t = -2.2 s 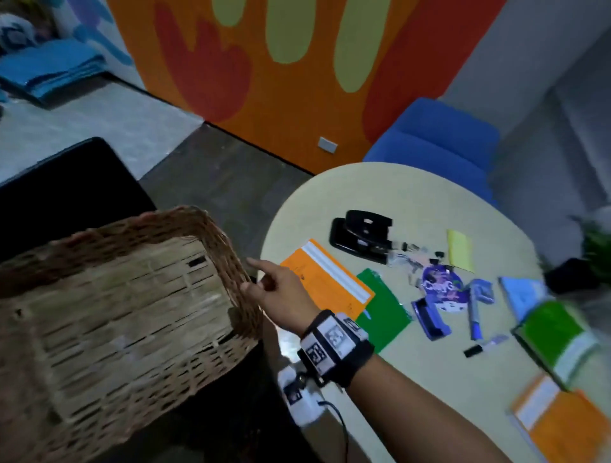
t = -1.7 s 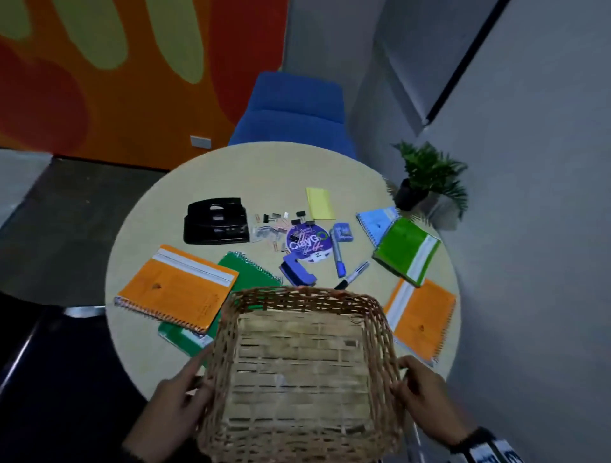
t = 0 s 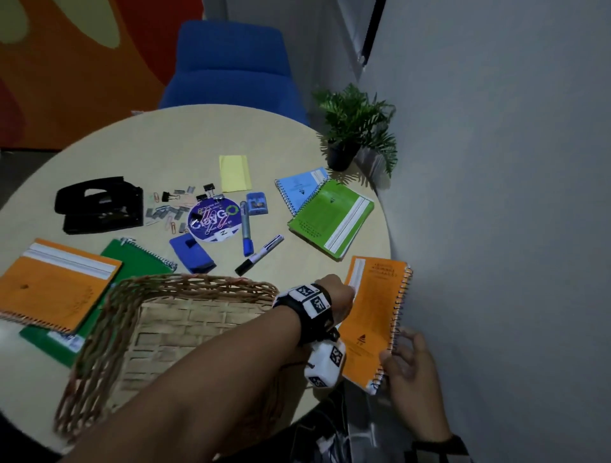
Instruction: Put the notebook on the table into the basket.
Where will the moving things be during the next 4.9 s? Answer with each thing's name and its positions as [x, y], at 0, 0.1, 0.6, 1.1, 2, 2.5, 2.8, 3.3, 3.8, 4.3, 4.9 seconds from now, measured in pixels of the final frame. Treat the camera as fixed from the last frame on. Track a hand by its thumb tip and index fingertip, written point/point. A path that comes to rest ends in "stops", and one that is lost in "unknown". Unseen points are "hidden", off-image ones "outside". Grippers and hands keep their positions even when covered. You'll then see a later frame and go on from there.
orange spiral notebook: [372, 320] [364, 319] [215, 356] [223, 351] [227, 354] [227, 354] [227, 354] hidden hidden hidden hidden
light green spiral notebook: [331, 219] [331, 219] [331, 219] [331, 219] [331, 219] [330, 217] [274, 277] [226, 354] [204, 353] [200, 331] [200, 331]
orange spiral notebook: [55, 284] [55, 284] [55, 284] [55, 284] [55, 284] [55, 284] [55, 284] [55, 284] [55, 284] [43, 286] [1, 275]
left hand: [348, 294]/[341, 301] [336, 283]/[336, 283] [183, 338]/[194, 313] [210, 379]/[224, 344] unknown
right hand: [384, 354]/[388, 336] [382, 354]/[387, 335] [252, 381]/[259, 328] [241, 384]/[243, 370] [349, 248]/[351, 251] [343, 246]/[349, 247] [292, 311]/[306, 275] [254, 381]/[253, 320] [209, 361]/[217, 336] [68, 273]/[89, 248] [65, 278]/[62, 280]

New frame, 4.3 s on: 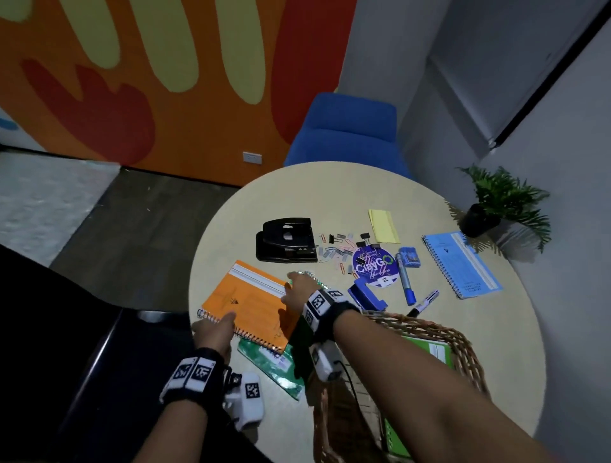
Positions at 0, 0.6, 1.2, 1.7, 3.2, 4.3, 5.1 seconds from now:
orange spiral notebook: [253, 305] [269, 293] [433, 399] [423, 395] [437, 378] hidden hidden
dark green spiral notebook: [282, 353] [282, 353] [282, 353] [282, 353] [316, 310] [420, 334] [420, 334]
light blue spiral notebook: [461, 264] [461, 264] [461, 264] [461, 264] [461, 264] [461, 264] [479, 266]
left hand: [236, 311]/[222, 325] [256, 283]/[262, 274] [397, 381]/[392, 381] [399, 370]/[383, 366] [294, 301]/[301, 288] [474, 333]/[466, 333] [492, 278]/[492, 274]
right hand: [285, 297]/[291, 277] [297, 303]/[290, 303] [470, 411]/[479, 414] [451, 398]/[450, 378] [355, 342]/[355, 327] [491, 300]/[492, 295] [484, 279]/[480, 287]

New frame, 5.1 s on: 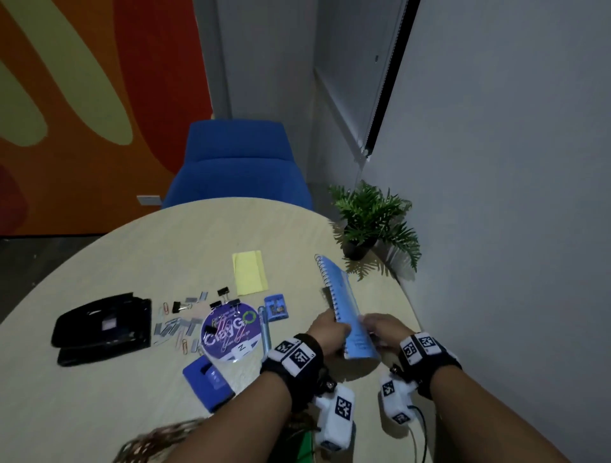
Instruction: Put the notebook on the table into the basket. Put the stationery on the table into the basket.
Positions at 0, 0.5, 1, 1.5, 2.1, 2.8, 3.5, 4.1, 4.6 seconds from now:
light blue spiral notebook: [344, 307] outside outside outside stops
small blue hole punch: [208, 383] [208, 383] [208, 383] [210, 386] [230, 367] outside outside [206, 450] [181, 460]
yellow notepad: [249, 272] [249, 272] [249, 272] [249, 272] [249, 272] [240, 275] [280, 388] outside outside
left hand: [347, 328]/[351, 321] outside outside [169, 402]/[184, 392] [198, 386]/[204, 377] outside outside outside [154, 438]/[171, 440]
right hand: [357, 318]/[356, 328] [315, 457]/[318, 437] outside [272, 452]/[280, 404] [261, 302]/[267, 290] [251, 288]/[254, 281] [300, 415]/[299, 395] outside outside

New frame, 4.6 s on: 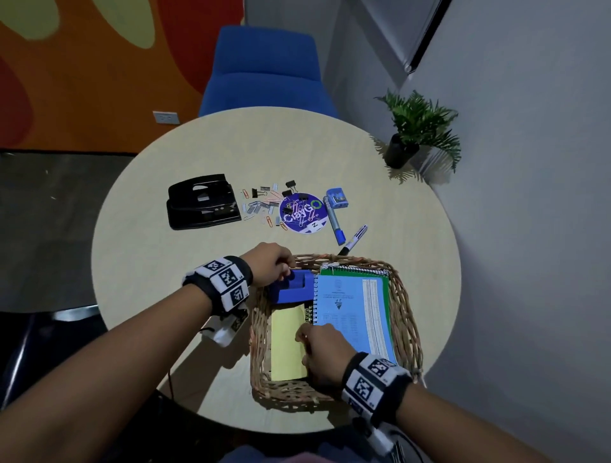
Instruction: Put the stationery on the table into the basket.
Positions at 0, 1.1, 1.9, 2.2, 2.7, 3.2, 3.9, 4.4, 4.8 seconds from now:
blue marker: [334, 220] [335, 224] [315, 198] [275, 326] [278, 349] stops
black-capped white marker: [353, 241] [343, 251] [366, 227] [302, 338] [293, 348] [265, 352] stops
small blue plastic box: [337, 198] [337, 198] [337, 198] [337, 198] [337, 198] [337, 198] [336, 209] [293, 334] [288, 325]
large black hole punch: [202, 201] [202, 201] [202, 201] [202, 201] [202, 201] [202, 201] [201, 201] [202, 201] [200, 182]
left hand: [283, 262]/[292, 267] [332, 223]/[334, 220] [317, 210]/[316, 192] [284, 316]/[287, 288] [259, 344]/[262, 341] [247, 259]/[245, 253] [223, 213]/[213, 196] [221, 206]/[215, 198] [217, 190]/[216, 179]
right hand: [314, 355]/[302, 339] [364, 240]/[360, 240] [372, 234]/[371, 228] [304, 336]/[298, 305] [294, 347]/[289, 321] [337, 252]/[327, 243] [341, 217]/[333, 201] [301, 341]/[302, 320] [300, 328]/[297, 315]

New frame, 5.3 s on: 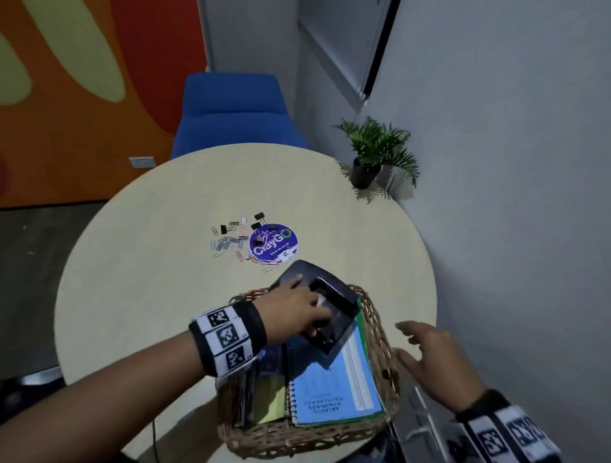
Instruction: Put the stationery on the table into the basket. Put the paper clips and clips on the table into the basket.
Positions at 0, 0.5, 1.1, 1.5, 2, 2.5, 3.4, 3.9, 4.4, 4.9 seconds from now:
large black hole punch: [320, 305] [330, 338] [343, 347] stops
black binder clip: [272, 229] [272, 229] [272, 229] [272, 229] [281, 229] [286, 309] [263, 395] stops
white paper clip: hidden hidden hidden hidden hidden hidden hidden hidden [258, 246] [263, 313]
small pale paper clip: hidden hidden hidden hidden hidden hidden hidden [220, 256] [238, 272] [258, 354]
left hand: [313, 323]/[323, 315] [283, 349]/[304, 356] [224, 238]/[221, 234] [216, 242]/[205, 248] [214, 244]/[214, 234] [252, 369]/[264, 371] [210, 264]/[208, 260] [216, 255]/[214, 257] [237, 271]/[241, 273] [253, 349]/[262, 353]
right hand: [392, 350]/[393, 323] [407, 353]/[408, 331] [308, 231]/[297, 222] [273, 232]/[275, 226] [285, 233]/[280, 232] [276, 320]/[267, 322] [275, 250]/[266, 248] [270, 262]/[274, 258] [273, 249]/[259, 243] [272, 310]/[264, 309]

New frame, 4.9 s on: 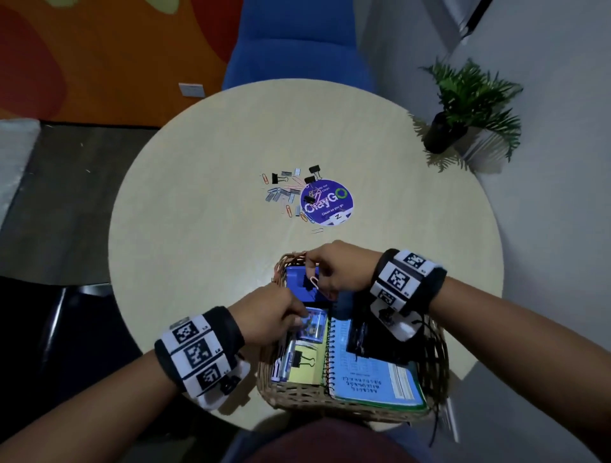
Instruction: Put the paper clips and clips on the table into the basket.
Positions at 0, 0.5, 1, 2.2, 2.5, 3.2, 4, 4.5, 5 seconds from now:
black binder clip: [309, 200] [309, 200] [309, 200] [309, 200] [309, 200] [309, 200] [309, 195] [292, 207] [286, 196]
pale blue paper clip: hidden hidden hidden [324, 280] [315, 321] hidden hidden hidden hidden
small silver clip: hidden hidden hidden hidden hidden hidden hidden [260, 192] [286, 210]
left hand: [300, 318]/[307, 322] [258, 231]/[257, 230] [286, 211]/[288, 206] [294, 317]/[309, 317] [246, 283]/[266, 279] [261, 205]/[257, 202] [259, 200]/[262, 181] [253, 189]/[258, 186] [278, 216]/[285, 214]
right hand: [324, 280]/[315, 278] [321, 264]/[315, 260] [321, 229]/[321, 227] [337, 272]/[322, 275] [325, 308]/[311, 313] [347, 204]/[335, 196] [315, 197]/[316, 192] [309, 196]/[307, 196] [287, 205]/[286, 193]

